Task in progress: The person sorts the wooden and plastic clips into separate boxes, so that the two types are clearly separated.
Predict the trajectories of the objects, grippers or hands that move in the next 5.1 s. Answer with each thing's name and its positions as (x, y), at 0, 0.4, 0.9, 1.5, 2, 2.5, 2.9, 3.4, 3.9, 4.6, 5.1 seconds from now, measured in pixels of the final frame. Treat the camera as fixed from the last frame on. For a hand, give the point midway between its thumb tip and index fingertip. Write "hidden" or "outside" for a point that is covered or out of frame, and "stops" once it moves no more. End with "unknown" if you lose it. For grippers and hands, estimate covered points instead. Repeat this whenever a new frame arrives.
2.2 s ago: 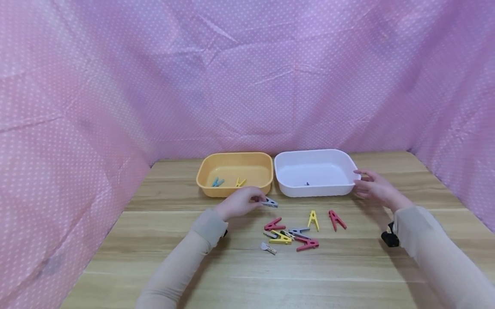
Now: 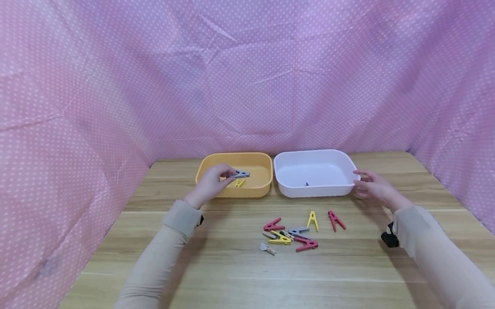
gray plastic clip: (242, 174) (237, 166) (238, 160) (239, 156) (238, 162) hidden hidden hidden hidden hidden hidden
left hand: (233, 178) (228, 171) (229, 163) (231, 158) (233, 157) (235, 158) (238, 162) (241, 169) (243, 178) (249, 190) (257, 199)

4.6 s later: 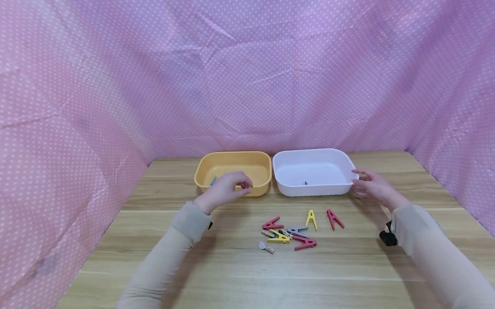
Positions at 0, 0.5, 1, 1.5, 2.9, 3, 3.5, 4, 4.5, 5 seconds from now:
left hand: (249, 191) (257, 199) (268, 205) (277, 212) (278, 222) (278, 223) (274, 218) (273, 223) stops

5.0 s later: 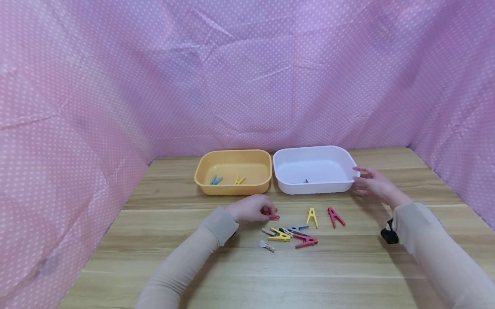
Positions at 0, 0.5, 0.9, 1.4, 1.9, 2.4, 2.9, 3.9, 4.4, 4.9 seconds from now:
red plastic clip: (271, 215) (270, 208) (269, 206) (264, 203) (255, 200) (249, 198) (241, 193) (228, 170) (231, 161) (232, 179)
left hand: (271, 220) (271, 216) (270, 212) (265, 209) (255, 206) (248, 204) (241, 199) (228, 175) (229, 166) (230, 165)

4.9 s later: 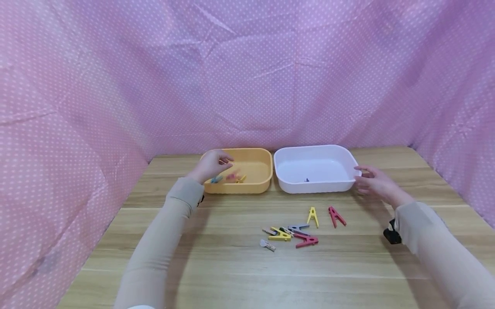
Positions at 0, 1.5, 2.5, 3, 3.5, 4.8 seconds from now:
left hand: (230, 163) (244, 174) (249, 189) (254, 198) (257, 211) (264, 249)

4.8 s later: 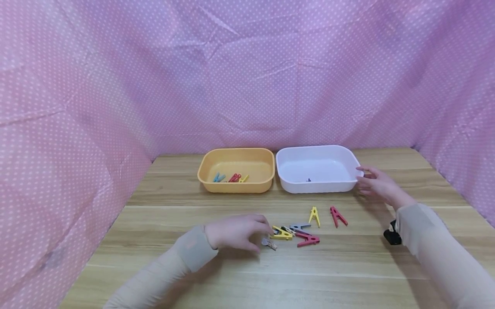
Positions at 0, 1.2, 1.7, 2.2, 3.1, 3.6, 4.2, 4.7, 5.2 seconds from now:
wooden clip with heart: (269, 245) (269, 250) (268, 251) (267, 247) (265, 229) (264, 216) (266, 201) (269, 194) (278, 182)
left hand: (266, 247) (268, 261) (269, 260) (270, 256) (265, 235) (264, 222) (266, 209) (268, 202) (278, 189)

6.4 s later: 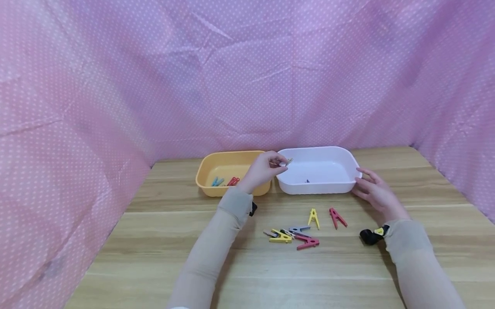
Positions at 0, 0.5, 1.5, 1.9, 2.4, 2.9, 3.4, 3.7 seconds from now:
wooden clip with heart: (286, 162) (290, 157) (299, 179) stops
left hand: (286, 167) (291, 161) (288, 163) (285, 169) (278, 175) (274, 186) (271, 199) (270, 206)

